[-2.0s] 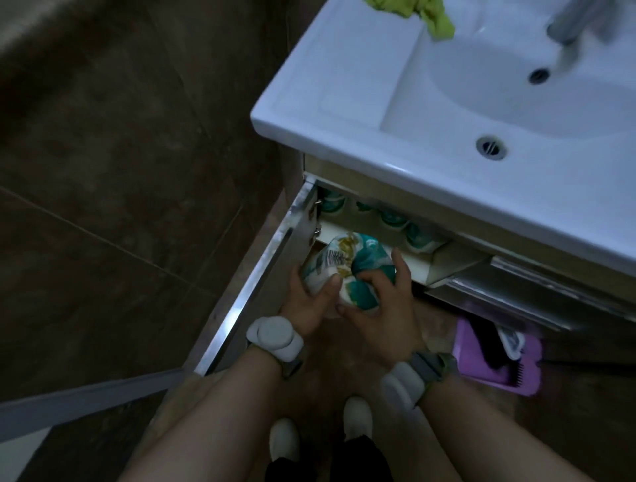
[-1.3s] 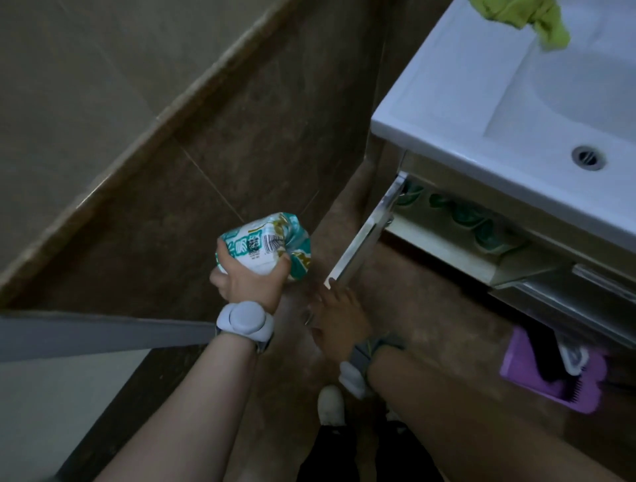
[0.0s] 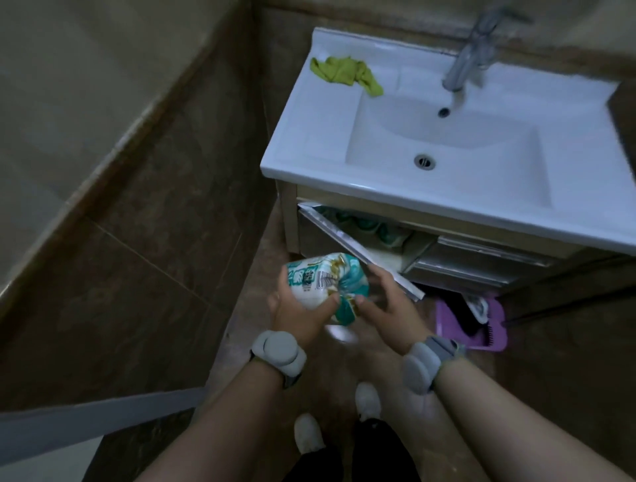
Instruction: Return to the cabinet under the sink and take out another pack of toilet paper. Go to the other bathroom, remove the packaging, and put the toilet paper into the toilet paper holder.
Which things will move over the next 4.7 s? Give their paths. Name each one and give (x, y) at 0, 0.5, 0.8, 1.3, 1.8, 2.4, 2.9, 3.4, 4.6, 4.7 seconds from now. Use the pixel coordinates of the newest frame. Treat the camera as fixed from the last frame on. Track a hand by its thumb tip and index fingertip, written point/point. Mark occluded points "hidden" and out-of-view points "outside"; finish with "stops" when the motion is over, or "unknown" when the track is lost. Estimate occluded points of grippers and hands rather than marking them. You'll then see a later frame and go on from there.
white toilet paper roll: (323, 284) (398, 303) (473, 394) outside outside hidden hidden hidden outside outside
teal and clear plastic wrapper: (329, 285) (407, 300) (486, 392) outside outside hidden hidden outside outside outside
left hand: (336, 298)/(292, 266) (376, 272)/(380, 294) (427, 349)/(441, 343) outside outside unknown
right hand: (355, 298)/(362, 264) (436, 296)/(443, 280) (534, 398)/(537, 359) outside outside unknown

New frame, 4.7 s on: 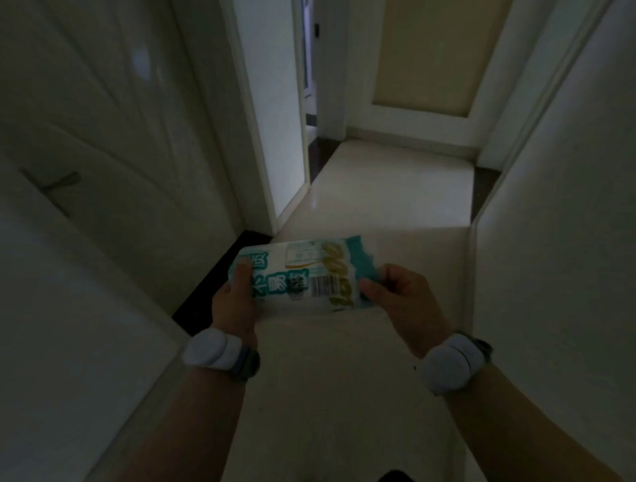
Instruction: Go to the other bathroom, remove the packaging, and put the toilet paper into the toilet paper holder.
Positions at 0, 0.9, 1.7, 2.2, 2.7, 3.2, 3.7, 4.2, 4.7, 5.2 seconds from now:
white toilet paper roll: (288, 278) (392, 167) (401, 90) (430, 71) (398, 50) (377, 45) (376, 32) (349, 27) (328, 27) (306, 18)
teal and clear plastic wrapper: (308, 276) (396, 172) (402, 92) (432, 73) (401, 51) (382, 45) (380, 32) (351, 27) (329, 28) (310, 21)
left hand: (245, 261)/(262, 272) (403, 176)/(386, 163) (404, 107)/(393, 71) (435, 82)/(424, 63) (401, 71)/(393, 39) (380, 62)/(373, 32) (379, 49)/(368, 26) (354, 43)/(339, 22) (319, 22)/(313, 33) (303, 9)/(296, 21)
right hand: (360, 281)/(361, 286) (413, 163)/(411, 135) (402, 104)/(407, 90) (434, 77)/(435, 70) (412, 41)/(413, 41) (399, 38)/(400, 35) (393, 13)/(393, 20) (361, 14)/(362, 13) (328, 13)/(329, 18) (308, 9)/(304, 16)

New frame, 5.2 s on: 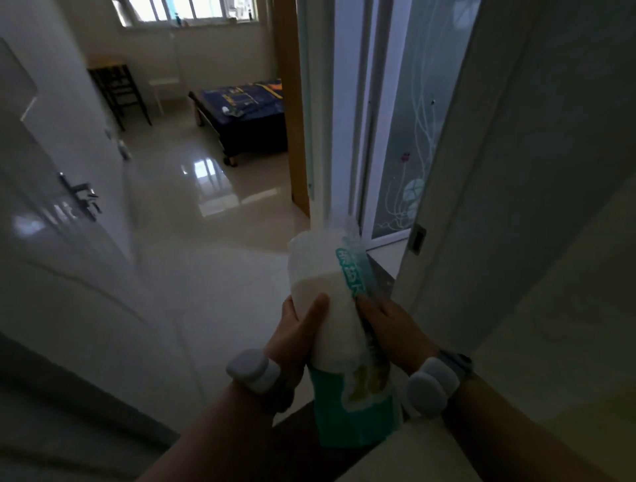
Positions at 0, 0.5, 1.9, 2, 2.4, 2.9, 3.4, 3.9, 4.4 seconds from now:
white toilet paper roll: (336, 316) (297, 239) (369, 132) (375, 127) (395, 119) (453, 109) (495, 110) (542, 103) (577, 104)
teal and clear plastic wrapper: (345, 338) (304, 254) (368, 138) (372, 135) (391, 125) (451, 112) (492, 114) (534, 107) (578, 107)
left hand: (327, 297)/(313, 289) (288, 212)/(289, 224) (371, 121)/(367, 134) (376, 119)/(375, 130) (394, 103)/(401, 122) (451, 94)/(453, 111) (495, 92)/(497, 108) (539, 90)/(544, 101) (582, 89)/(585, 102)
right hand: (357, 292)/(346, 292) (322, 233)/(317, 226) (381, 125)/(386, 123) (388, 126)/(403, 109) (413, 114)/(410, 119) (465, 100)/(456, 106) (512, 115)/(529, 104) (552, 98)/(558, 100) (592, 106)/(614, 96)

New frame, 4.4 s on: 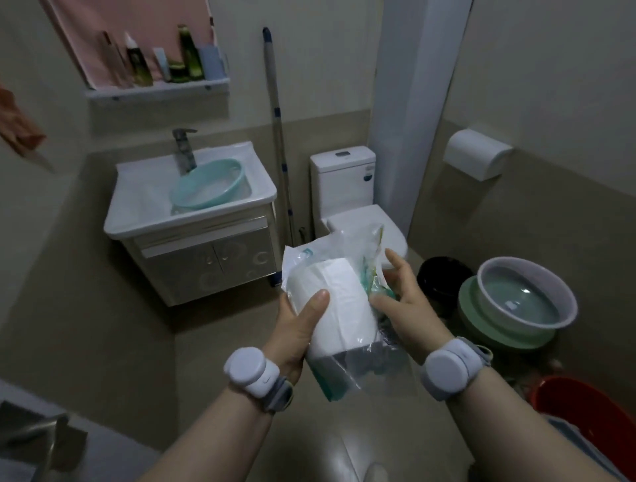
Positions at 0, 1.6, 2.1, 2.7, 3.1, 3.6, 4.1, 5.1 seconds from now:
white toilet paper roll: (333, 308) (419, 143) (458, 141) (465, 145) (483, 156) (500, 165) (514, 159) (500, 149)
teal and clear plastic wrapper: (347, 316) (429, 169) (470, 177) (471, 167) (475, 172) (488, 178) (498, 177) (489, 169)
white toilet paper holder cover: (475, 154) (475, 154) (475, 154) (475, 154) (475, 154) (472, 154) (472, 151) (445, 172)
left hand: (335, 296)/(311, 274) (409, 130)/(408, 130) (452, 131)/(449, 139) (464, 124)/(458, 137) (481, 134)/(479, 132) (499, 154)/(505, 147) (489, 159)/(496, 144) (465, 146)/(467, 145)
right hand: (367, 298)/(375, 254) (421, 152)/(431, 153) (490, 148)/(480, 150) (482, 145)/(487, 152) (497, 158)/(503, 157) (514, 163)/(518, 169) (528, 159)/(530, 163) (514, 149)/(512, 152)

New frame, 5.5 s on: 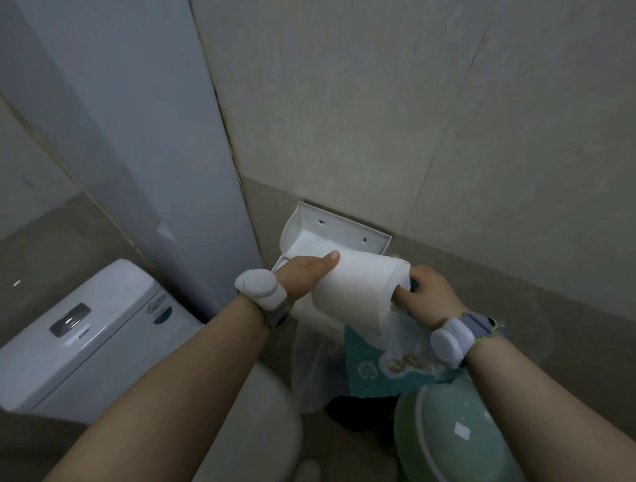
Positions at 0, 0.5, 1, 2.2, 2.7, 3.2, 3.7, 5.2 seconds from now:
white toilet paper roll: (360, 288) (336, 247) (339, 248) (331, 248) hidden hidden hidden hidden
teal and clear plastic wrapper: (378, 360) (389, 318) (400, 316) (392, 381) (393, 392) (391, 333) (384, 346) (357, 389)
white toilet paper holder cover: (313, 313) (313, 313) (313, 313) (312, 277) (330, 248) stops
left hand: (334, 250)/(336, 266) (306, 211)/(312, 217) (318, 226)/(321, 227) (323, 290)/(295, 257) (344, 247)/(338, 219) (378, 315)/(369, 327) (377, 325)/(377, 299) (352, 376)/(363, 372)
right hand: (389, 289)/(391, 284) (426, 279)/(428, 285) (403, 286)/(413, 294) (401, 357)/(391, 348) (407, 359)/(391, 349) (400, 330)/(381, 299) (410, 351)/(401, 286) (370, 370)/(365, 359)

